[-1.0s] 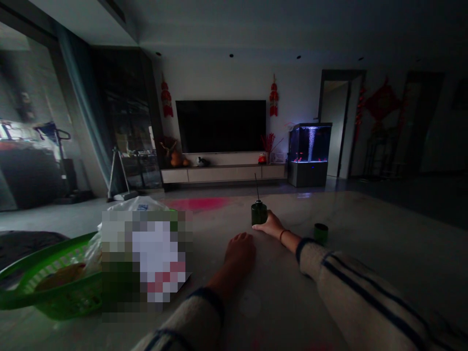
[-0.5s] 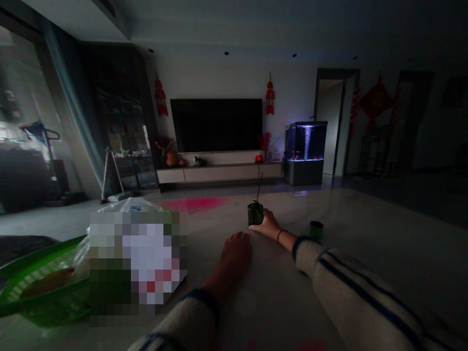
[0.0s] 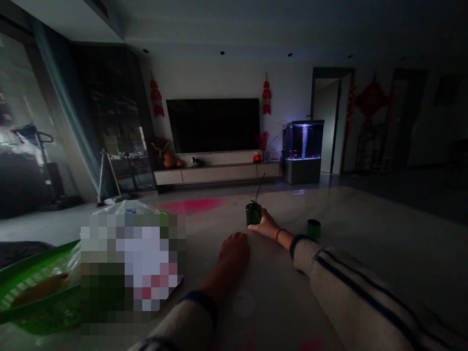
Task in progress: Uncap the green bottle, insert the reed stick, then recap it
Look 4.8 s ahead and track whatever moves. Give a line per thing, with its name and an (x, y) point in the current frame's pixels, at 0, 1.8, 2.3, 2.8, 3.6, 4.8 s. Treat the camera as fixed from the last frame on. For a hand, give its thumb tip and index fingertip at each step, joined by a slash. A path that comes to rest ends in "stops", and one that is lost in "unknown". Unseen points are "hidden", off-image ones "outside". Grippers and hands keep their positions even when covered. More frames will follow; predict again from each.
thin dark reed stick: (260, 187) (258, 193) (253, 193) (246, 192) stops
left hand: (246, 246)/(249, 243) (245, 245)/(247, 241) (246, 245)/(248, 241) (245, 245)/(248, 242) (246, 243)/(248, 242) (233, 238)/(232, 239)
right hand: (249, 227)/(256, 213) (250, 230)/(258, 215) (251, 231)/(257, 218) (251, 232)/(254, 218) (254, 228)/(256, 219) (259, 201)/(256, 196)

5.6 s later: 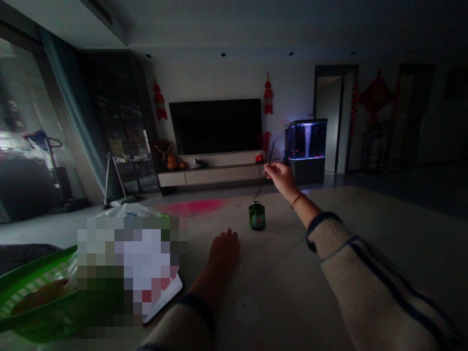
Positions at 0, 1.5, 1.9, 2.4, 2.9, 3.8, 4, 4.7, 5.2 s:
thin dark reed stick: (265, 174) (290, 242) stops
right hand: (264, 168)/(263, 170) (255, 202)/(253, 202) (255, 202)/(253, 202) (254, 205)/(250, 205) (255, 203)/(250, 202) (256, 202)/(254, 203) (255, 202)/(253, 202) (258, 201)/(253, 204) (259, 201)/(254, 200)

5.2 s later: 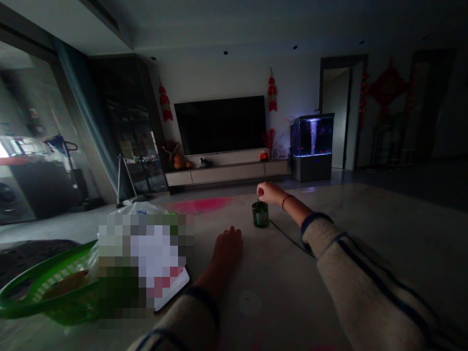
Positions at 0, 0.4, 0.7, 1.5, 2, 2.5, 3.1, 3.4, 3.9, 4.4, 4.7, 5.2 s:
green bottle cap: hidden hidden hidden hidden hidden hidden hidden hidden (320, 227) (323, 228) (282, 212) (260, 197)
short white wick stick: (257, 198) (258, 198) (258, 198) (259, 198) (258, 198) (257, 198) (256, 198) (257, 193) (279, 204) (245, 298) stops
right hand: (261, 198)/(257, 198) (261, 198)/(258, 200) (260, 201)/(258, 199) (261, 200)/(260, 201) (258, 201)/(259, 200) (259, 200)/(260, 201) (255, 200)/(253, 198) (257, 189)/(255, 183) (272, 190)/(271, 189) (314, 229)/(317, 222) (290, 219)/(285, 208) (256, 204)/(259, 195)

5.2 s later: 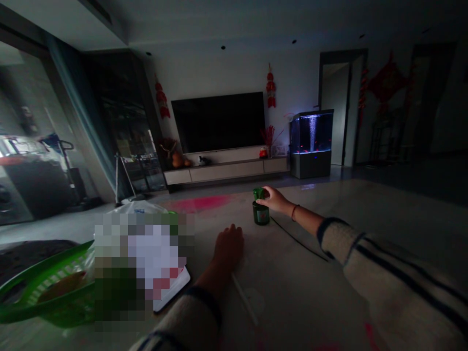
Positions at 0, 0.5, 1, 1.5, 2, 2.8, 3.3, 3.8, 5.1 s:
green glass bottle: (261, 214) (256, 223) (255, 223) (255, 224) (255, 223) (257, 224) (257, 222) (256, 220) (262, 217)
green bottle cap: (260, 195) (254, 203) (253, 204) (253, 203) (254, 203) (255, 204) (255, 204) (258, 200) (258, 200)
thin dark reed stick: (297, 240) (297, 240) (297, 240) (297, 240) (297, 240) (297, 240) (297, 240) (297, 240) (298, 227)
short white wick stick: (245, 298) (245, 298) (245, 298) (245, 298) (245, 298) (245, 298) (245, 298) (245, 298) (305, 234)
left hand: (240, 237)/(239, 237) (239, 237)/(239, 237) (252, 233)/(245, 226) (247, 231)/(248, 225) (256, 234)/(248, 223) (257, 232)/(249, 223) (257, 232)/(249, 223) (256, 234)/(249, 224) (255, 233)/(248, 230)
right hand: (256, 202)/(259, 193) (258, 227)/(252, 215) (268, 187)/(256, 193) (269, 191)/(262, 196) (268, 193)/(261, 196) (265, 192)/(261, 196) (260, 216)/(254, 200) (253, 259)/(247, 257) (298, 229)/(293, 230)

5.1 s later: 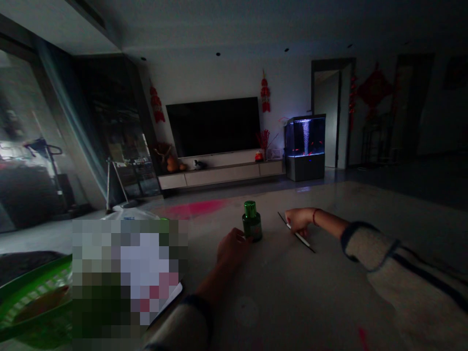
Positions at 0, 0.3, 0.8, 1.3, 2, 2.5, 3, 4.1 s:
short white wick stick: (301, 238) (299, 236) (298, 228) (298, 228) (298, 228) (298, 228) (298, 228) hidden
left hand: (250, 238)/(244, 236) (250, 238)/(250, 239) (253, 233)/(254, 239) (251, 246)/(246, 257) (250, 246)/(246, 254) (247, 243)/(253, 230) (249, 247)/(248, 251) (243, 216)/(247, 247)
right hand: (294, 233)/(289, 234) (290, 229)/(290, 230) (301, 213)/(297, 211) (293, 230)/(299, 242) (294, 241)/(300, 246) (293, 241)/(299, 246) (293, 244)/(296, 246) (292, 209)/(308, 240)

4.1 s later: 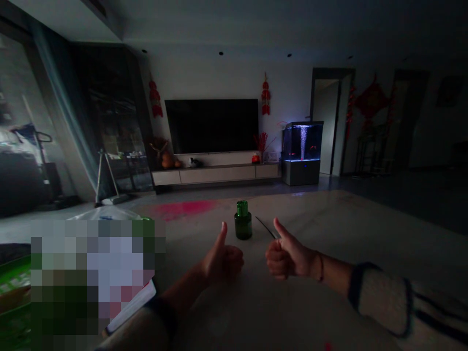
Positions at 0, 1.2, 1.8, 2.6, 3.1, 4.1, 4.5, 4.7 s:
green glass bottle: (244, 226) (242, 225) (248, 214) (251, 237) (252, 243) (268, 238) stops
green bottle cap: (242, 208) (242, 208) (249, 196) (251, 213) (248, 221) (252, 220) stops
left hand: (225, 222)/(226, 254) (231, 239)/(228, 251) (232, 240)/(229, 253) (250, 269)/(244, 242) (228, 211)/(231, 207) (253, 227)/(254, 214) (251, 235)/(258, 207) (250, 231)/(258, 215)
right hand: (275, 218)/(287, 251) (235, 230)/(247, 207) (239, 217)/(249, 206) (243, 241)/(247, 225) (244, 249)/(248, 232) (262, 248)/(254, 230) stops

